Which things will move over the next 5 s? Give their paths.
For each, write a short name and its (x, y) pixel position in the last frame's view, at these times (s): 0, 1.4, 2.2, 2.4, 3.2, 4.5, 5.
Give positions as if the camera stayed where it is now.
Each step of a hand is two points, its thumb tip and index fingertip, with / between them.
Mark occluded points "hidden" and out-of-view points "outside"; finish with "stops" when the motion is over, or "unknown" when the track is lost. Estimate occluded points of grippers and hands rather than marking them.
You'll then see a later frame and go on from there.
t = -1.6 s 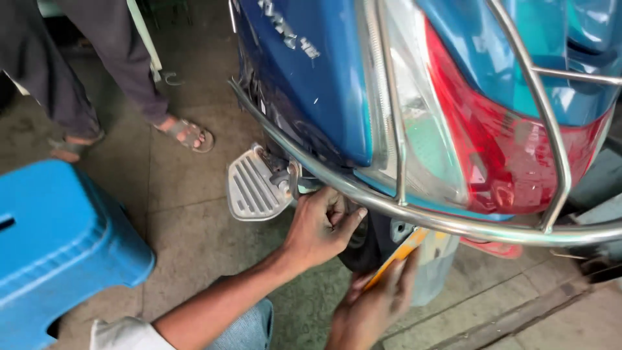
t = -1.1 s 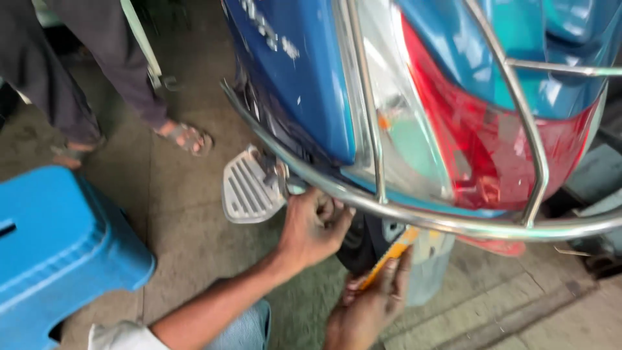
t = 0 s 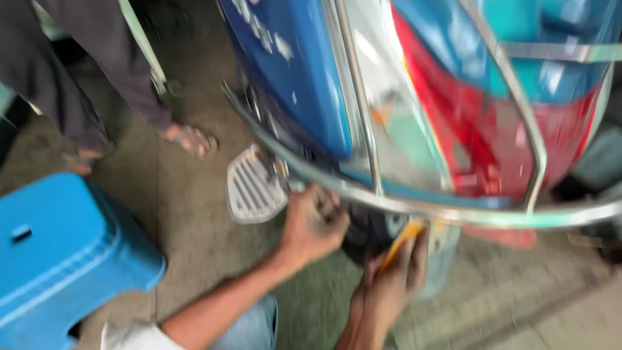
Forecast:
orange hacksaw blade: (398, 247) (382, 263) (390, 259) (381, 261) (389, 265) (384, 252) (378, 265)
left hand: (341, 210)/(333, 204) (338, 214)/(333, 205) (338, 215)/(334, 206) (336, 212)/(332, 204) (378, 248)/(350, 246) (376, 233)/(369, 239) (374, 237)/(373, 235)
right hand: (409, 241)/(426, 222) (386, 268)/(405, 253) (393, 259)/(409, 236) (385, 267)/(403, 248) (394, 268)/(409, 246) (388, 252)/(406, 230) (380, 272)/(398, 248)

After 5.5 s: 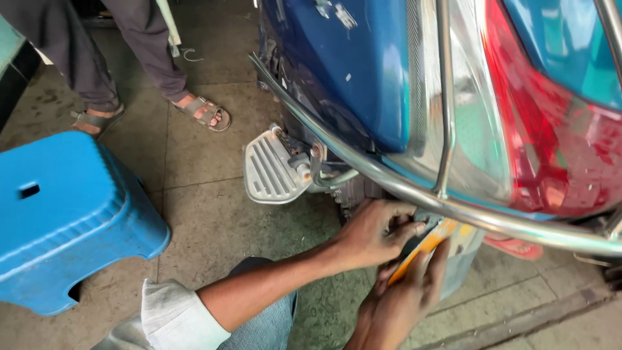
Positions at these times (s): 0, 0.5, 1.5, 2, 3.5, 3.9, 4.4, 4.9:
orange hacksaw blade: (420, 253) (423, 245) (422, 246) (458, 281) (449, 251) (418, 228) (421, 213) (436, 232)
left hand: (418, 230)/(416, 229) (416, 228)/(417, 225) (413, 231)/(413, 228) (409, 232)/(410, 215) (407, 212)/(404, 187) (406, 214)/(413, 203) (400, 208)/(408, 203) (398, 229)/(413, 210)
right hand: (425, 255)/(446, 235) (427, 245)/(451, 225) (426, 252)/(446, 232) (458, 292)/(476, 278) (426, 273)/(452, 255) (393, 247)/(423, 232) (403, 233)/(427, 215) (419, 256)/(436, 238)

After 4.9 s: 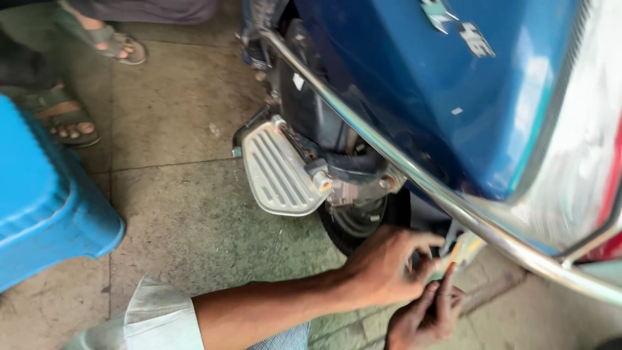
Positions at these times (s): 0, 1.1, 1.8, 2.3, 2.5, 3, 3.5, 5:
orange hacksaw blade: (452, 261) (450, 268) (455, 267) (444, 267) (477, 263) (465, 253) (460, 247) (433, 276)
left hand: (435, 267)/(445, 245) (443, 287)/(448, 252) (479, 260)/(472, 256) (484, 259)/(489, 250) (471, 254)/(474, 242) (471, 256)/(471, 247) (466, 253)/(460, 245) (481, 246)/(473, 227)
right hand: (434, 283)/(453, 267) (434, 293)/(452, 277) (439, 286)/(469, 272) (471, 291)/(472, 283) (495, 269)/(493, 266) (481, 256)/(494, 257) (494, 244)/(502, 239) (450, 268)/(466, 254)

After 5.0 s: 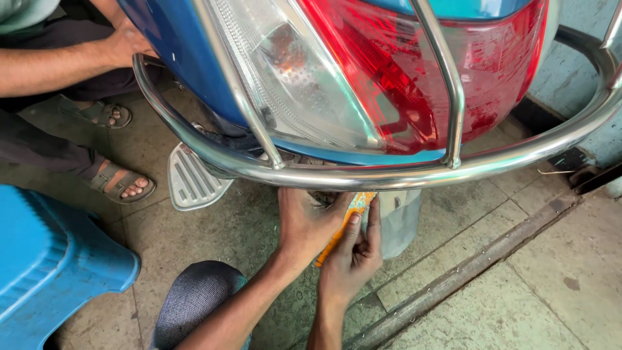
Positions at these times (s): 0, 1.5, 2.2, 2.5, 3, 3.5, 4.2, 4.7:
orange hacksaw blade: (342, 229) (344, 231) (338, 246) (343, 239) (344, 243) (344, 238) (339, 246) (347, 231)
left hand: (355, 188)/(342, 171) (349, 200)/(333, 179) (350, 201)/(342, 186) (350, 202)/(339, 174) (347, 204)/(338, 175) (349, 197)/(341, 175) (342, 201)/(338, 183) (343, 192)/(340, 180)
right hand: (354, 217)/(377, 198) (369, 205)/(371, 188) (369, 217)/(381, 200) (367, 213)/(379, 195) (367, 216)/(375, 197) (368, 212)/(379, 193) (361, 224)/(373, 202) (359, 231)/(370, 210)

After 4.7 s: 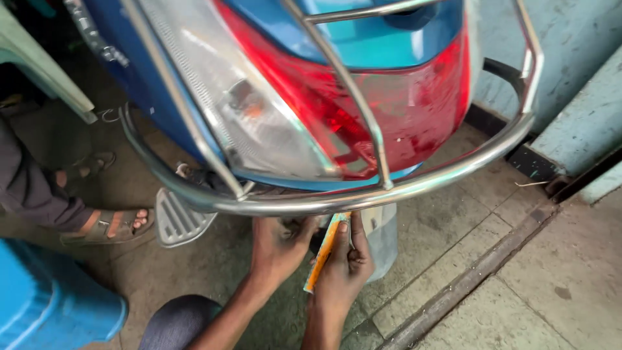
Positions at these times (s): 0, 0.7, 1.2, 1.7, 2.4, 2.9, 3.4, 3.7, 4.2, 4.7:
orange hacksaw blade: (325, 251) (313, 256) (324, 257) (329, 264) (305, 218) (320, 221) (325, 227) (326, 228) (378, 230) (341, 236)
left hand: (317, 213)/(314, 202) (318, 216)/(316, 208) (318, 220)/(316, 208) (303, 221)/(302, 208) (272, 215)/(274, 209) (289, 215)/(292, 210) (288, 215)/(288, 204) (290, 214)/(293, 208) (291, 214)/(292, 211) (330, 238)/(336, 215)
right hand: (335, 250)/(346, 229) (336, 235)/(347, 214) (347, 229)/(352, 207) (343, 253)/(349, 236) (297, 233)/(310, 213) (315, 232)/(325, 211) (321, 244)/(329, 223) (324, 246)/(330, 225) (365, 249)/(383, 228) (340, 243)/(359, 219)

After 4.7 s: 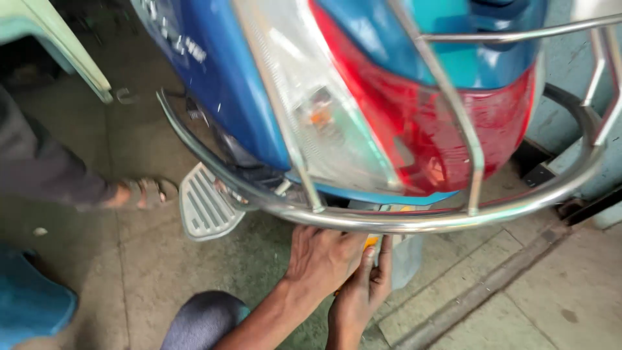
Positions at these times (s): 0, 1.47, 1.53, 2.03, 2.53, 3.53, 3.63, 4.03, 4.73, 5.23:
orange hacksaw blade: (369, 243) hidden hidden hidden (340, 276) (320, 270) (339, 259) (323, 275) (344, 262) (347, 256)

